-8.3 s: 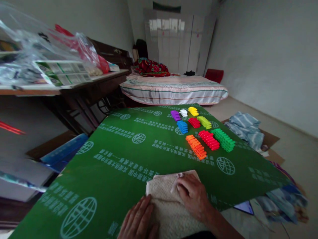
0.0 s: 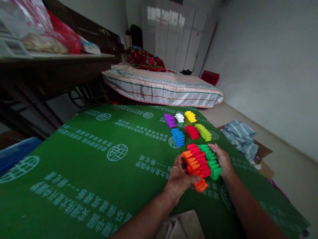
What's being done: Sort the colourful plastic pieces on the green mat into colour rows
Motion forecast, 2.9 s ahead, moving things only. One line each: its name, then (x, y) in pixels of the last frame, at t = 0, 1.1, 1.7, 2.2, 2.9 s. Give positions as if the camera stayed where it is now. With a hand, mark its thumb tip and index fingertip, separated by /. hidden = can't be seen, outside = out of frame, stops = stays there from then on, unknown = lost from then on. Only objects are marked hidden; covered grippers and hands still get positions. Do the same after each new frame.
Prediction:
orange plastic pieces: (193, 167) (142, 148) (138, 153) (141, 149) (141, 149)
red plastic pieces: (200, 160) (137, 173) (114, 190) hidden hidden
green plastic pieces: (211, 161) (153, 179) (123, 188) (139, 177) (139, 177)
small group of red plastic pieces: (192, 132) (192, 132) (192, 132) (192, 132) (183, 143)
lime green plastic pieces: (203, 132) (203, 132) (203, 132) (203, 132) (191, 146)
left hand: (200, 178)/(183, 155) (142, 151)/(137, 148) (145, 144)/(144, 148) (167, 137)/(165, 131) unknown
right hand: (213, 145)/(208, 145) (148, 153)/(148, 150) (113, 186)/(110, 184) (206, 120)/(205, 123) (183, 129)/(183, 129)

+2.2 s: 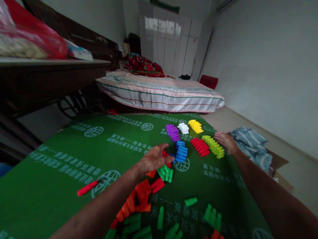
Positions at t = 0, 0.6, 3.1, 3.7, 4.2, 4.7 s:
blue plastic pieces: (181, 151) (183, 156) (158, 182) (158, 182) (158, 182) (151, 194)
small group of red plastic pieces: (200, 146) (192, 161) hidden hidden hidden hidden
lime green plastic pieces: (214, 146) (202, 164) (178, 192) (178, 192) (178, 192) (172, 202)
purple plastic pieces: (173, 132) (173, 132) (175, 134) (163, 146) (163, 149) (154, 166)
white plastic pieces: (183, 128) (183, 128) (182, 132) (173, 150) (173, 155) (165, 176)
yellow plastic pieces: (195, 126) (195, 126) (188, 130) (185, 147) (185, 154) (175, 169)
right hand: (217, 131)/(216, 134) (193, 145)/(191, 144) (183, 123)/(182, 125) (173, 120)/(175, 122) (173, 131)/(172, 132) (155, 147)/(155, 146)

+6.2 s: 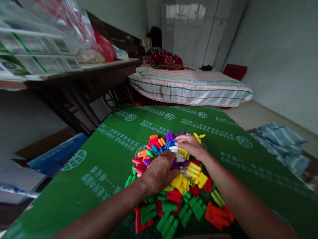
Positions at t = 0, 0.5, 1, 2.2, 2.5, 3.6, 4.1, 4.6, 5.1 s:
green plastic pieces: (170, 214) (170, 214) (170, 214) (172, 229) (170, 227) (172, 227) (162, 238) stops
purple plastic pieces: (178, 163) (177, 164) (177, 165) (171, 171) (156, 155) stops
white plastic pieces: (177, 155) (160, 158) (192, 169) (191, 149) (191, 149) (191, 149) (191, 149) (193, 148) (188, 144)
yellow plastic pieces: (191, 174) (191, 178) (191, 182) (186, 191) (178, 179) (177, 168) (170, 164) stops
left hand: (175, 171)/(175, 163) (187, 185)/(191, 173) (175, 165)/(173, 158) (163, 231)/(162, 189) (164, 222)/(160, 184) (172, 205)/(165, 169) (168, 206)/(165, 176) (158, 208)/(157, 185) (151, 205)/(148, 183)
right hand: (175, 144)/(174, 141) (147, 148)/(151, 151) (169, 142)/(168, 147) (204, 195)/(205, 169) (189, 171)/(189, 156) (186, 185)/(183, 169) (178, 170)/(177, 158) (196, 149)/(199, 143) (192, 139)/(194, 135)

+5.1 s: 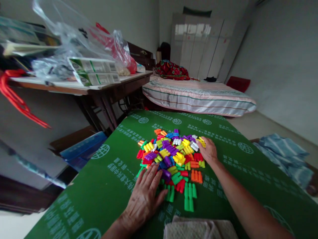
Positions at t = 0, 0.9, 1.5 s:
white plastic pieces: (194, 145) (194, 154) (194, 156)
left hand: (164, 189)/(162, 171) (156, 192)/(153, 169) (147, 178)/(143, 163)
right hand: (198, 141)/(200, 138) (197, 147)/(195, 148) (200, 163)/(197, 160)

